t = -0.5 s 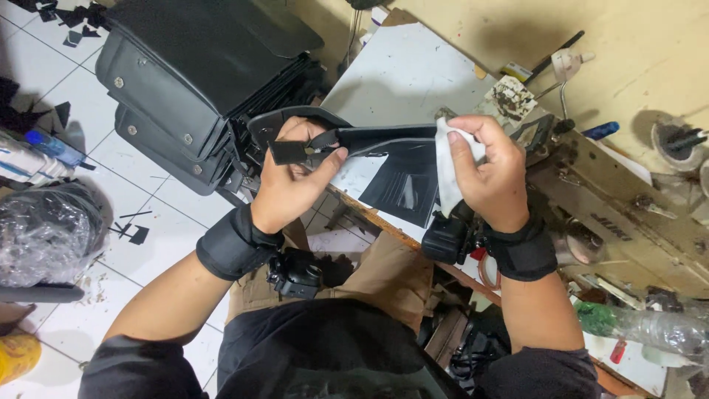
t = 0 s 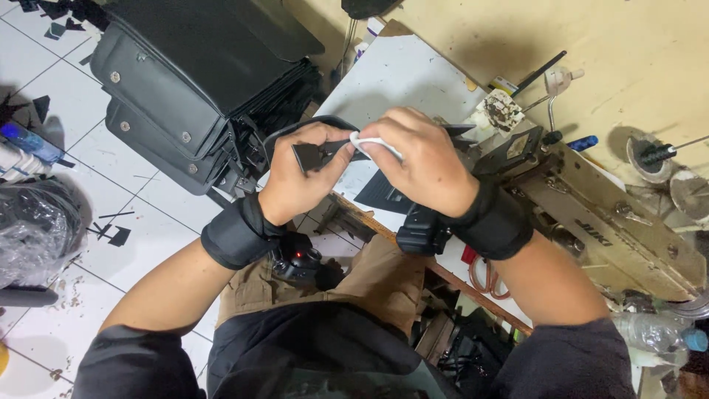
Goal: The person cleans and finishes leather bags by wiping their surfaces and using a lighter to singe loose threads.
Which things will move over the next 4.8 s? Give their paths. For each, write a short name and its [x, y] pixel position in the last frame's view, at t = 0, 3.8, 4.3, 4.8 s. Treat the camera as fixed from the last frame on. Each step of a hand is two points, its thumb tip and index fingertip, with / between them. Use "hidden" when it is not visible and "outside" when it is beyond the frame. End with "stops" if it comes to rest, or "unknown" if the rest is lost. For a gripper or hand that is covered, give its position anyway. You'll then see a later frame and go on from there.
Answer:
white wiping cloth: [374, 144] hidden outside hidden
clear plastic bottle with green base: [654, 332] outside [620, 371] [610, 352]
right hand: [367, 146]/[365, 138] outside outside [664, 377]/[675, 373]

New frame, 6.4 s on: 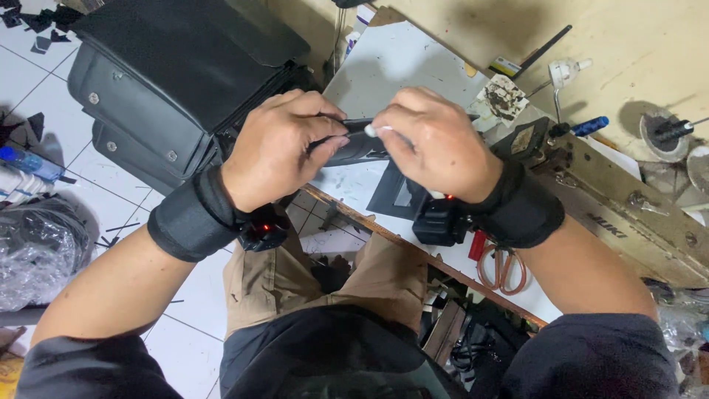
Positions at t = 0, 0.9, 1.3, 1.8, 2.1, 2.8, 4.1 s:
black leather bag with clear windows: [360, 146] [362, 148] [357, 151] [399, 144] [384, 142] [377, 145] [371, 150]
white wiping cloth: [374, 131] [369, 120] [350, 125] [494, 119] [486, 121] [446, 152] [416, 162]
right hand: [386, 135]/[381, 131] [382, 121]/[378, 113] [360, 125]/[356, 121] [495, 117]/[494, 119] [471, 101]/[469, 101] [424, 121]/[432, 124] [408, 140]/[412, 141]

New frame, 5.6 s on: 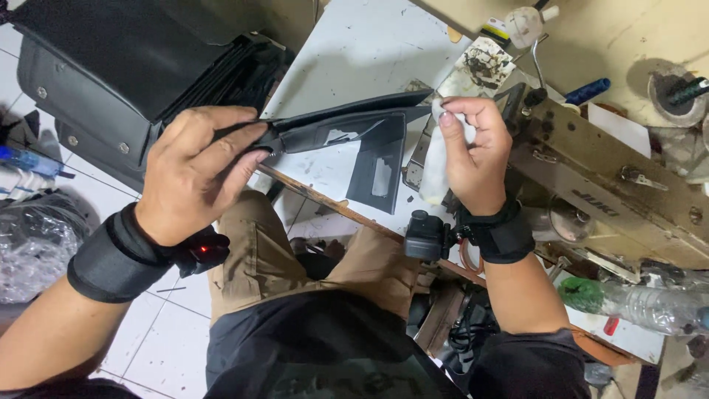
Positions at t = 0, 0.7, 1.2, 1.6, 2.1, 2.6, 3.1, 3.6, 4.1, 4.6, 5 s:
black leather bag with clear windows: [349, 131] [317, 137] [328, 129] [326, 131] [330, 127] [335, 124] [303, 89] [314, 152] [298, 140] [259, 115] [268, 109]
white wiping cloth: [439, 157] [434, 151] [432, 143] [429, 139] [423, 137] [418, 120] [456, 130] [393, 162] [359, 146] [314, 144] [336, 118]
left hand: [262, 158]/[259, 129] [214, 183]/[155, 160] [286, 181]/[272, 154] [293, 166]/[273, 152] [296, 163]/[281, 160] [298, 159]/[288, 160] [283, 104]/[282, 135] [266, 107]/[267, 125] [277, 156]/[263, 144] [271, 141]/[260, 123] [269, 141]/[260, 126]
right hand: [444, 116]/[448, 108] [444, 107]/[449, 99] [447, 94]/[451, 89] [442, 93]/[445, 88] [436, 90]/[438, 85] [430, 77]/[435, 70] [486, 68]/[489, 65] [409, 114]/[413, 109] [365, 99]/[369, 95] [299, 110]/[294, 100] [307, 107]/[304, 106]

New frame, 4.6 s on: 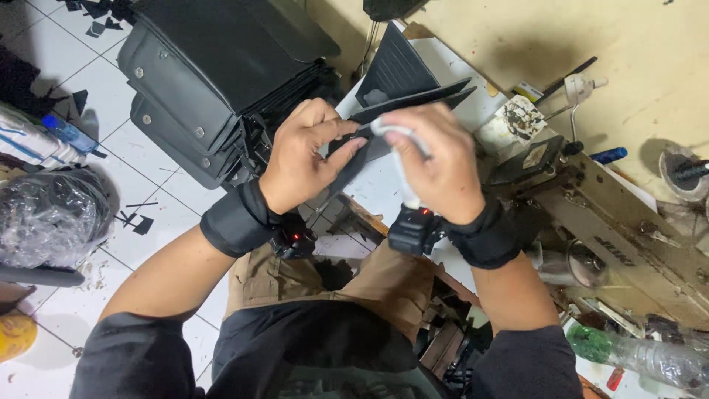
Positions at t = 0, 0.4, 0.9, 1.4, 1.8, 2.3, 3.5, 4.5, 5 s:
black leather bag with clear windows: [371, 122] [382, 118] [395, 117] [405, 111] [408, 115] [386, 114] [400, 120] [379, 145] [388, 146]
white wiping cloth: [404, 155] [423, 137] [432, 126] [441, 115] [448, 107] [408, 153] [483, 127] [389, 146] [460, 134]
left hand: [360, 146]/[357, 129] [359, 146]/[357, 131] [358, 147]/[357, 135] [358, 146]/[357, 135] [364, 148]/[362, 134] [363, 143]/[351, 139] [349, 121]/[354, 110] [356, 154]/[363, 140] [358, 157]/[363, 143]
right hand: [399, 125]/[398, 115] [399, 124]/[397, 122] [402, 130]/[402, 127] [411, 125]/[403, 117] [460, 109]/[454, 110] [411, 126]/[406, 122] [480, 97]/[477, 96] [371, 121]/[371, 118] [368, 126]/[368, 121]

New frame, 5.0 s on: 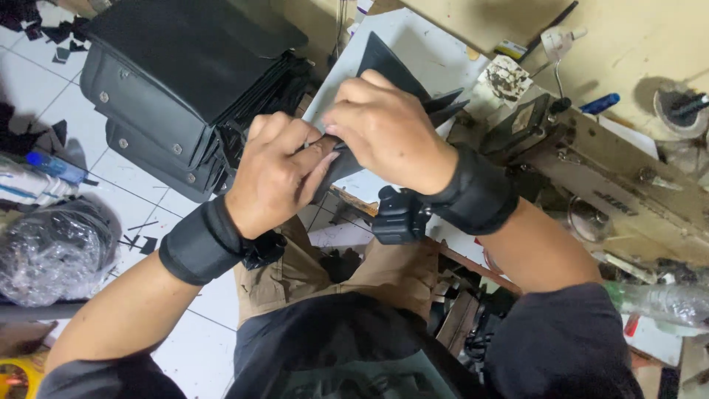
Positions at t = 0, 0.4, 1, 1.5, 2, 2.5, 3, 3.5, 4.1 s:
black leather bag with clear windows: [354, 150] [387, 127] [395, 139] [374, 134] [392, 126] [399, 120] [399, 118] [399, 121] [405, 123]
white wiping cloth: [428, 121] [480, 102] [497, 114] [451, 169] [442, 166] stops
red lighter: [484, 234] [484, 234] [484, 234] [492, 228] [498, 223] [402, 189] [378, 191] [378, 182] [373, 179]
left hand: [332, 161]/[333, 147] [327, 158]/[329, 144] [335, 158]/[329, 150] [316, 161]/[309, 138] [335, 160]/[331, 138] [345, 162]/[344, 140] [343, 163]/[343, 138] [346, 164]/[346, 142] [349, 167]/[351, 146]
right hand: [336, 128]/[335, 121] [489, 104]/[479, 104] [503, 118]/[496, 119] [480, 176]/[485, 174] [488, 227]/[498, 221] [408, 174]/[382, 184] [391, 172]/[372, 174] [383, 163]/[365, 186] [380, 155]/[359, 182]

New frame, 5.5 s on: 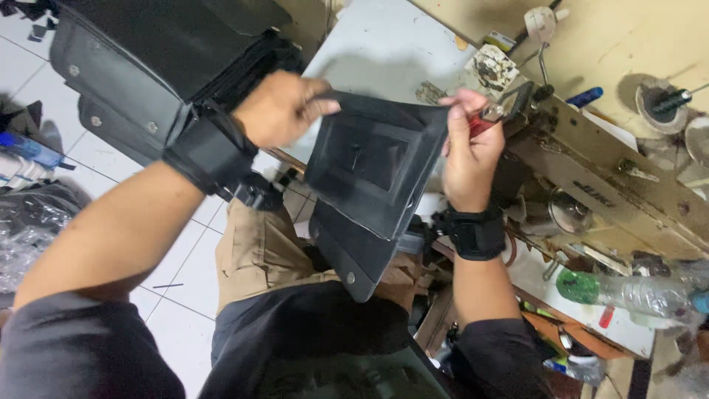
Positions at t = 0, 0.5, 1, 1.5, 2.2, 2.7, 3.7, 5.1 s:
black leather bag with clear windows: [371, 172] [279, 80] [279, 125] [300, 132] [303, 131] [305, 127] [352, 123] [273, 115]
red lighter: [485, 119] [427, 134] [348, 172] [343, 187] [331, 193] [331, 194] [377, 200] [408, 153]
left hand: [325, 117]/[333, 100] [215, 46]/[227, 40] [243, 75]/[242, 103] [270, 75]/[271, 99] [280, 73]/[283, 87] [284, 74]/[291, 95] [328, 71]/[336, 86] [143, 113]/[167, 109]
right hand: [459, 112]/[458, 99] [451, 121]/[425, 123] [354, 152]/[346, 176] [346, 171]/[349, 182] [334, 181]/[340, 191] [338, 188]/[343, 180] [389, 190]/[378, 202] [385, 146]/[391, 129]

